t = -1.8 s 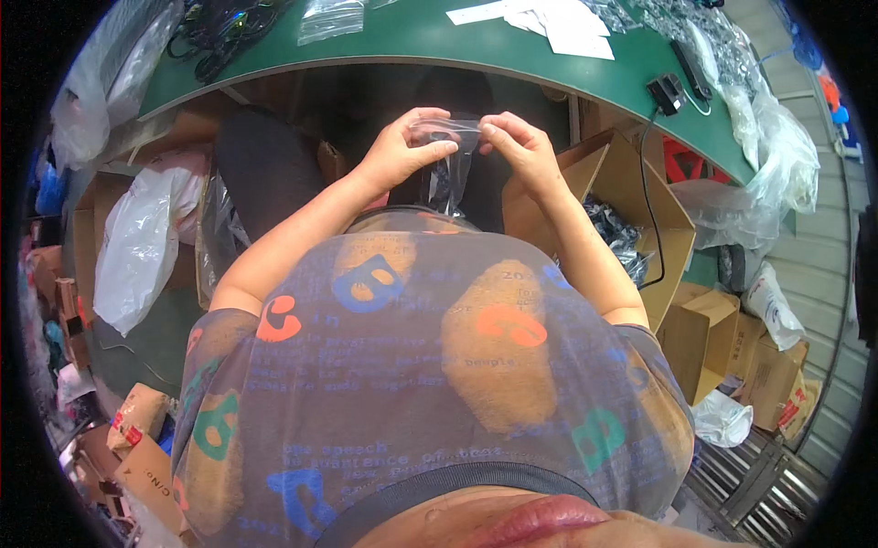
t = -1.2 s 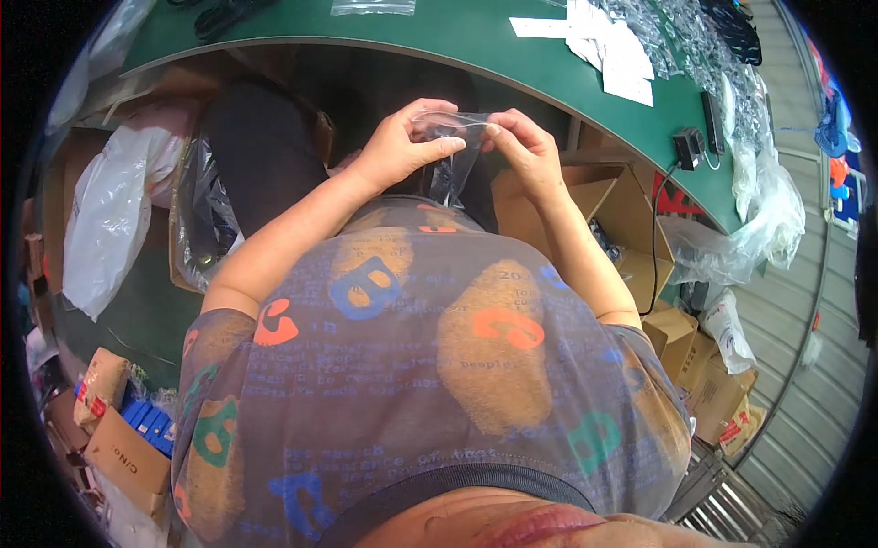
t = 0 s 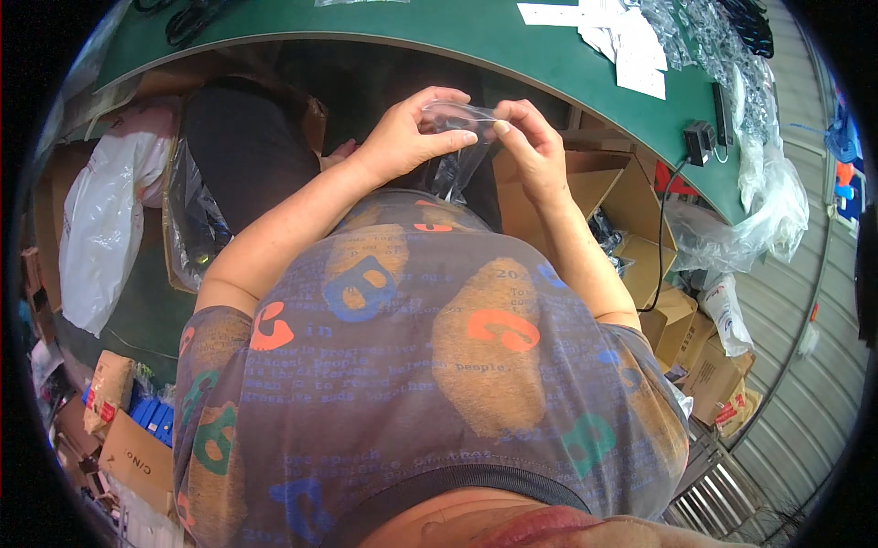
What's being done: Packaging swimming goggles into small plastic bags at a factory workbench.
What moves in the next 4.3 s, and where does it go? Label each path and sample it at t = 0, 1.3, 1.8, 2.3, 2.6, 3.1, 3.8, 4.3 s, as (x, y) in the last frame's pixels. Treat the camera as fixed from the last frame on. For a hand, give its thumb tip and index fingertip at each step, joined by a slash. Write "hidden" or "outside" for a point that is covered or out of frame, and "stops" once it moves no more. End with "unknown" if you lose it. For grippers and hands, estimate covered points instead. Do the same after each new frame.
clear zip bag with goggles inside: (458, 145) (460, 142) (457, 143) (456, 141) (460, 142) (454, 137) (448, 178) (525, 179)
left hand: (470, 140)/(468, 103) (481, 152)/(478, 110) (481, 153)/(478, 108) (482, 155)/(480, 105) (484, 153)/(470, 84) (474, 145)/(455, 73) (448, 161)/(443, 149) (417, 148)/(414, 139)
right hand: (497, 125)/(492, 127) (482, 127)/(480, 124) (473, 131)/(473, 123) (468, 132)/(464, 122) (460, 133)/(459, 125) (481, 114)/(482, 94) (481, 166)/(480, 156) (588, 176)/(588, 167)

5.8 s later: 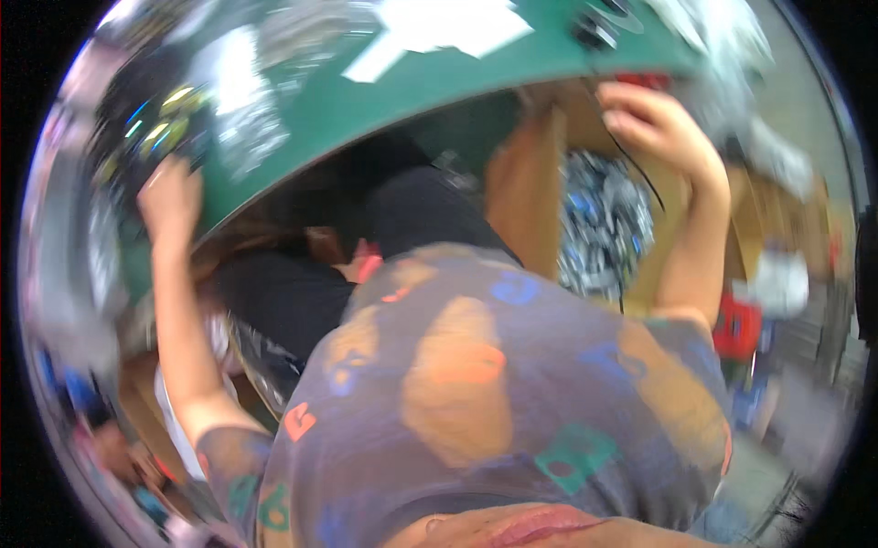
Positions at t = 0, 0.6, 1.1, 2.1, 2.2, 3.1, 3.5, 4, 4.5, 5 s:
black swimming goggles with mirrored lenses: hidden hidden hidden hidden hidden hidden (110, 138) (246, 245) (309, 265) (273, 250)
left hand: (191, 174)/(184, 175) (178, 184)/(165, 180) (167, 160)/(156, 159) unknown
right hand: (613, 125)/(604, 97) (655, 368)/(653, 365) (636, 372)/(632, 368) (720, 323)/(717, 316) (721, 304)/(717, 298) (735, 193)/(728, 182) (624, 84)/(629, 33) (288, 219)/(276, 220) (325, 211)/(312, 197) (354, 27)/(346, 23)

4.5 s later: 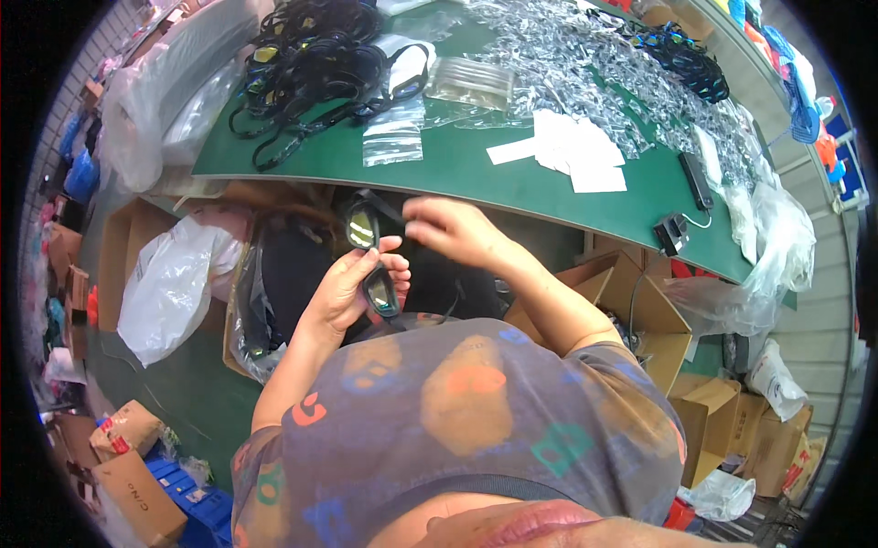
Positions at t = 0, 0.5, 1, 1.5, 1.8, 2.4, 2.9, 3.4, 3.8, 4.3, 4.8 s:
black swimming goggles with mirrored lenses: (372, 258) (353, 227) (369, 224) (377, 227) (382, 225) (385, 220) (374, 232) (320, 205) (361, 230) (388, 245) (391, 243)
clear plastic lens protector: hidden hidden hidden (485, 143) (472, 143) (385, 222) (374, 230) (367, 228) (361, 227) (388, 242) (391, 240)
small clear accessory packet: hidden hidden hidden hidden hidden hidden hidden hidden hidden (456, 152) (388, 249)
left hand: (373, 250)/(396, 243) (356, 216)/(381, 214) (369, 211)/(397, 221) (381, 218)/(405, 220) (386, 220)/(408, 221) (362, 210)/(404, 215) (378, 231)/(394, 229) (311, 220)/(306, 196) (368, 224)/(375, 232) (394, 236)/(402, 230) (392, 245)/(405, 240)
right hand: (412, 229)/(409, 213) (509, 111)/(505, 103) (515, 99)/(528, 102) (487, 124)/(491, 121) (474, 128)/(485, 134) (388, 215)/(385, 186) (392, 227)/(391, 205) (414, 248)/(403, 237) (530, 116)/(537, 114) (473, 171)/(474, 162) (435, 222)/(427, 212)

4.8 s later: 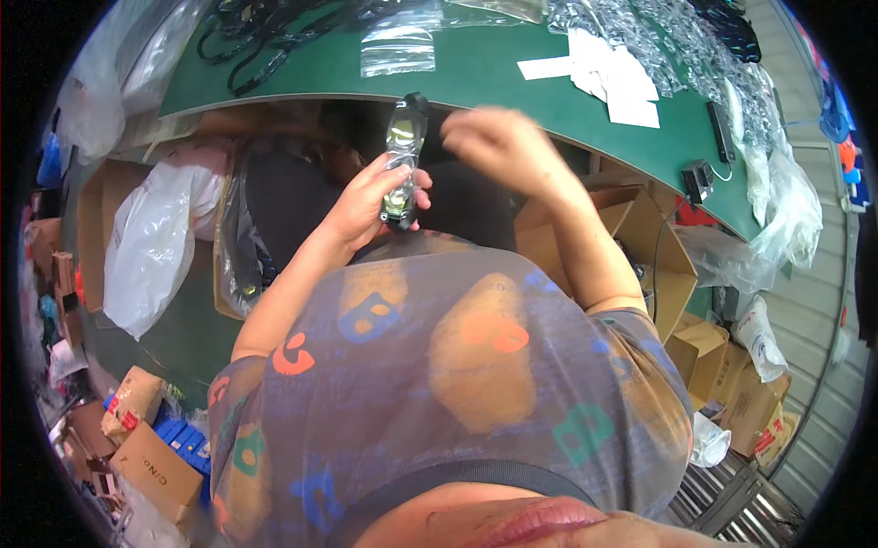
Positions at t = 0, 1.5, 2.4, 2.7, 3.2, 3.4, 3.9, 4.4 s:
black swimming goggles with mirrored lenses: (402, 164) (399, 167) (395, 153) (396, 152) (383, 181) (361, 200) (356, 210) (373, 193)
small clear accessory packet: (399, 171) hidden hidden hidden hidden hidden hidden (373, 181)
white paper card: (546, 68) (401, 161) (394, 150) (388, 152) (380, 181) (358, 211) (362, 202) hidden
left hand: (405, 168)/(418, 161) (392, 165)/(416, 158) (387, 158)/(402, 149) (388, 158)/(407, 153) (386, 191)/(398, 181) (361, 195)/(379, 194) (359, 206)/(375, 207) (339, 190)/(366, 157)
right hand: (460, 142)/(450, 130) (445, 162)/(424, 156) (405, 90)/(413, 75) (397, 88)/(403, 61) (397, 98)/(381, 88) (397, 154)/(364, 144) (414, 182)/(366, 155) (398, 223)/(392, 192)

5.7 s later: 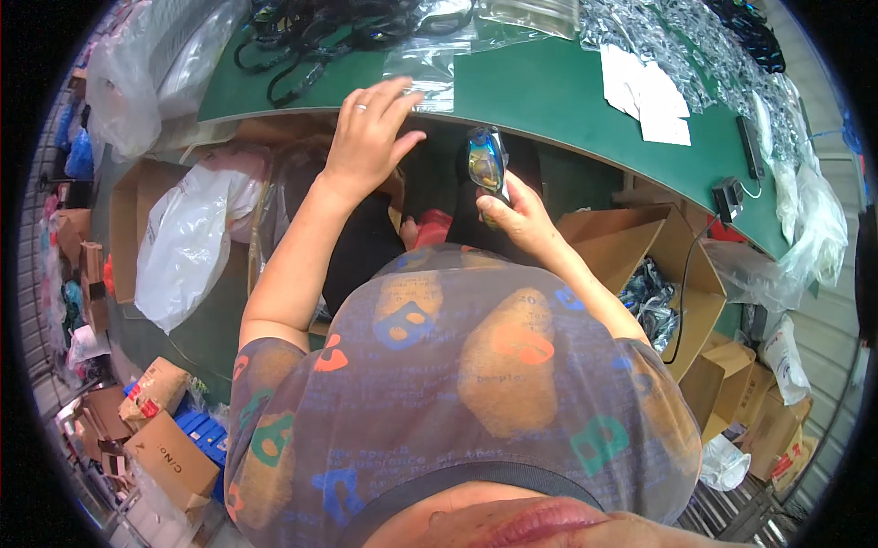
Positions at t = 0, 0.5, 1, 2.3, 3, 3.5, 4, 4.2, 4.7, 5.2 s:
black swimming goggles with mirrored lenses: (487, 171) (503, 173) (467, 171) (438, 215) (445, 202) (432, 189) (452, 186) (432, 188) (427, 206) (415, 192)
clear zip bag: (418, 71) (417, 146) (426, 190) (425, 192) (388, 160) (384, 149) (401, 149) (394, 160) (395, 171) (403, 176)
left hand: (418, 123)/(418, 105) (421, 182)/(421, 181) (431, 203)/(428, 196) (420, 187)/(420, 175) (415, 202)/(412, 199) (411, 197)/(409, 193) (426, 202)/(422, 197) (418, 205)/(415, 200) (417, 190)/(429, 180) (386, 169)/(433, 180)
right hand: (478, 203)/(476, 185) (495, 195)/(487, 184) (450, 205)/(452, 185) (452, 238)/(455, 201) (444, 183)/(435, 207) (432, 182)/(422, 189) (454, 167)/(434, 193) (432, 195)/(435, 179) (427, 205)/(415, 211) (436, 215)/(429, 169)

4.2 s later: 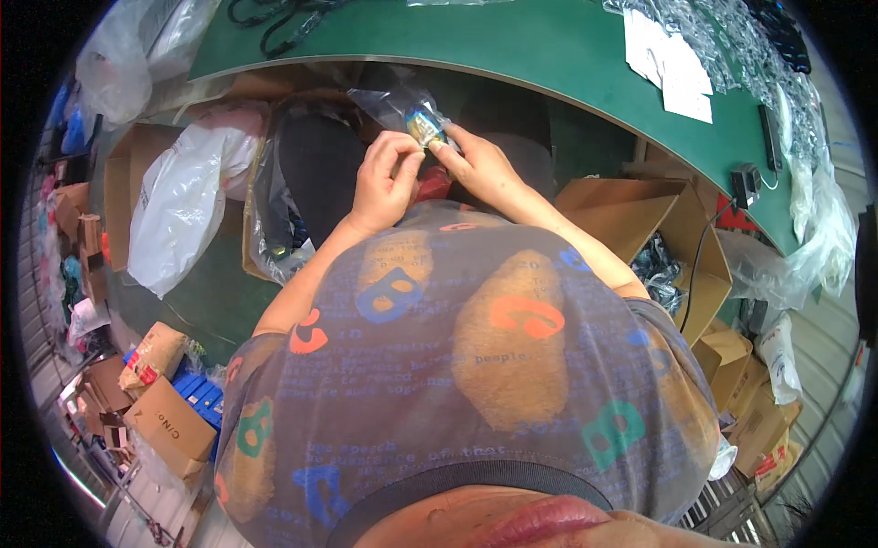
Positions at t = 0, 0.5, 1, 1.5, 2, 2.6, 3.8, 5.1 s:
black swimming goggles with mirrored lenses: (436, 141) (430, 159) (417, 144) (427, 140) (435, 146) (441, 131) (449, 133) (453, 171)
clear zip bag: (395, 108) (397, 121) (406, 126) (416, 115) (425, 121) (426, 116) (448, 127) (452, 168)
left hand: (420, 158)/(416, 152) (419, 142)/(433, 132) (387, 119)/(437, 133) (407, 150)/(391, 133) (410, 155)/(410, 148) (426, 163)/(428, 157) (442, 156)/(444, 150) (442, 186)/(434, 180)
right hand: (436, 148)/(440, 132) (429, 159)/(417, 165) (438, 169)/(433, 122) (439, 177)/(432, 141) (453, 173)/(442, 135) (453, 159)/(450, 133) (447, 152)/(460, 130) (464, 158)/(448, 138)

